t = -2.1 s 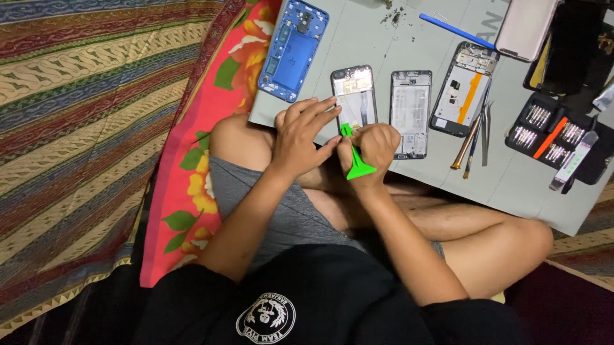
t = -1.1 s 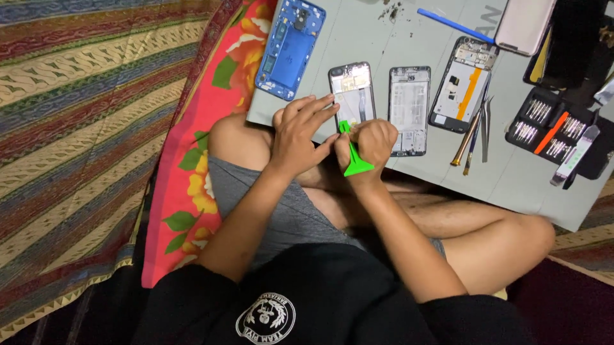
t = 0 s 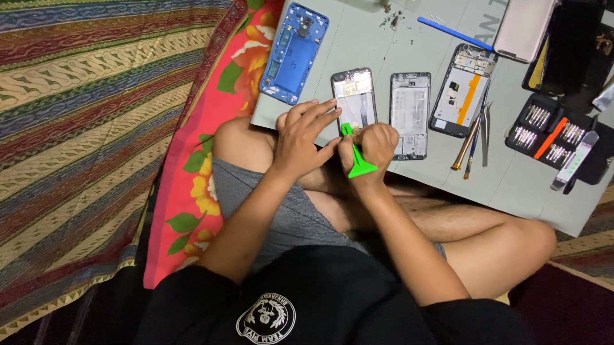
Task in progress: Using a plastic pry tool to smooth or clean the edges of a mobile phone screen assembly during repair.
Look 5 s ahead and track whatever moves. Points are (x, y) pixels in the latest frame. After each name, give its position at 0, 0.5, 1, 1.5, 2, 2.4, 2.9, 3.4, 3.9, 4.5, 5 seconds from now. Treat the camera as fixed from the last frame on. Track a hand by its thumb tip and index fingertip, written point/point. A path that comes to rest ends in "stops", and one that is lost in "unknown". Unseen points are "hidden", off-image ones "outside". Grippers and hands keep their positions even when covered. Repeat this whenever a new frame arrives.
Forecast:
green plastic pry tool: (356, 154) (354, 156) (379, 122) (379, 121) (378, 121) (377, 120) (373, 114) (375, 105) (424, 133) (411, 145) (415, 159)
curved metal tweezers: (485, 133) (485, 133) (485, 133) (485, 133) (485, 133) (485, 133) (485, 133) (485, 133) (485, 133) (485, 133) (473, 116)
left hand: (342, 138)/(342, 109) (341, 138)/(342, 110) (343, 138)/(342, 110) (342, 139)/(341, 110) (342, 138)/(342, 109) (342, 138)/(341, 110) (340, 139)/(340, 110) (340, 136)/(339, 108) (339, 128)/(340, 102) (411, 130)/(416, 115) (429, 163)/(439, 146)
right hand: (349, 131)/(354, 145) (348, 133)/(352, 148) (364, 128)/(372, 120) (363, 128)/(370, 120) (362, 130)/(369, 123) (362, 128)/(369, 118) (355, 128)/(360, 117) (358, 121)/(362, 106) (426, 133)/(427, 128) (403, 184)/(401, 181) (468, 124)/(480, 124)

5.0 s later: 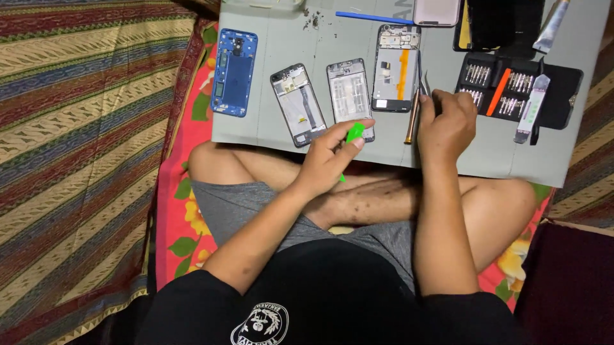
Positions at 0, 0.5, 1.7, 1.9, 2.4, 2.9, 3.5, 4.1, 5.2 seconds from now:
green plastic pry tool: (350, 143) (340, 149) (332, 151) (328, 150) (323, 151) (322, 149) (325, 149) (324, 153) (321, 167)
curved metal tweezers: (426, 88) (387, 131) (349, 126) (349, 127) (345, 140) (353, 140) (347, 137) (335, 153) (432, 89)
left hand: (363, 143)/(370, 125) (351, 149)/(359, 131) (346, 145)/(347, 131) (342, 145)/(345, 128) (338, 145)/(342, 131) (336, 145)/(341, 133) (330, 151)/(333, 162) (324, 148)/(326, 166) (329, 165)/(343, 157)
right hand: (424, 97)/(435, 94) (394, 123)/(389, 116) (353, 134)/(349, 132) (352, 133)/(350, 129) (347, 139)/(346, 139) (352, 136)/(351, 136) (354, 143)/(351, 142) (336, 154)/(336, 152) (438, 102)/(439, 89)

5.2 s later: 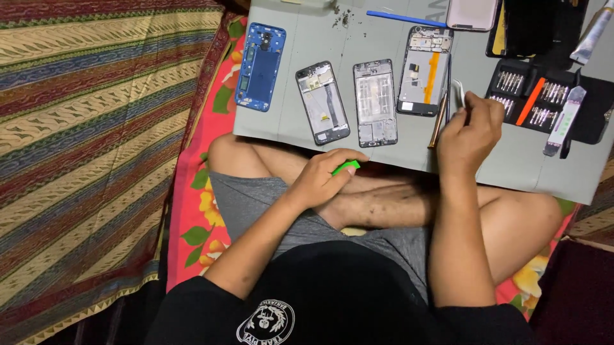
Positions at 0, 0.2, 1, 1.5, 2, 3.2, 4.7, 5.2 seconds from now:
green plastic pry tool: (341, 169) (351, 177) (345, 144) (324, 131) (325, 134) (321, 132) stops
curved metal tweezers: (460, 97) (459, 93) (446, 114) stops
left hand: (349, 167)/(364, 159) (357, 172)/(366, 162) (300, 123)/(302, 113) (308, 128)/(309, 113) stops
right hand: (464, 110)/(468, 97) (466, 110)/(470, 89) (345, 161)/(341, 130) (333, 156)/(325, 129) (326, 151)/(326, 133) (326, 146)/(329, 134) stops

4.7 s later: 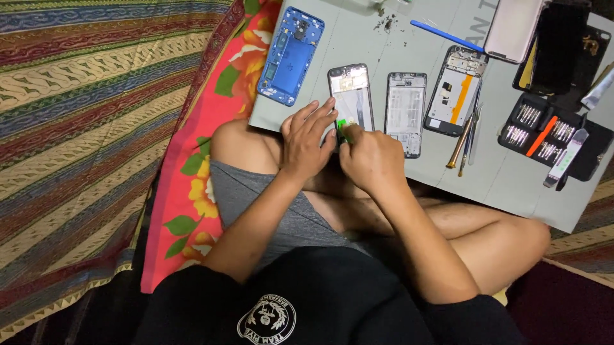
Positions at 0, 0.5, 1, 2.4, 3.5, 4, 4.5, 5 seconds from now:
right hand: (351, 146)/(351, 137) (353, 144)/(351, 136) (353, 146)/(351, 138) (347, 137)/(347, 126) (346, 137)/(346, 125) (346, 138)/(347, 131) (346, 133)/(348, 125) (348, 138)/(349, 130)

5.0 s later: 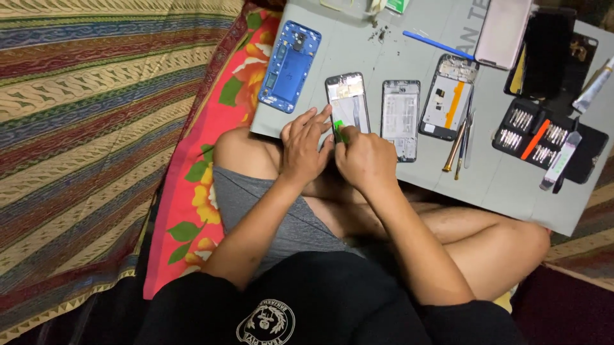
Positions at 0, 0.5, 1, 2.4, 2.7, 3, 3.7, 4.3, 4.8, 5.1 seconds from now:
green plastic pry tool: (339, 130) (339, 128) (339, 129) (375, 140) (372, 151) (370, 156) (387, 145) (357, 109) stops
left hand: (333, 133)/(330, 126) (333, 133)/(331, 127) (332, 133)/(330, 127) (331, 134)/(329, 124) (335, 136)/(339, 129) (362, 145)/(360, 135) (325, 123)/(324, 127) (346, 158)/(332, 120) stops
right hand: (344, 144)/(346, 137) (344, 140)/(345, 134) (348, 142)/(348, 135) (379, 147)/(377, 132) (372, 161)/(374, 151) (369, 165)/(373, 155) (369, 148)/(374, 148) (349, 116)/(352, 115) stops

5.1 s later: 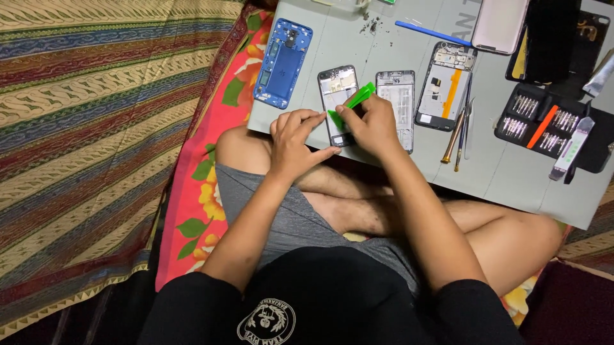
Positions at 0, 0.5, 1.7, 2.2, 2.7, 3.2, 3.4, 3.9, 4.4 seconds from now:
green plastic pry tool: (351, 103) (352, 98) (335, 91) (339, 94) (343, 99) (342, 110) (345, 106) stops
right hand: (342, 110)/(345, 111) (344, 106)/(346, 109) (331, 105)/(335, 98) (339, 110)/(335, 100) (338, 113)/(335, 107) stops

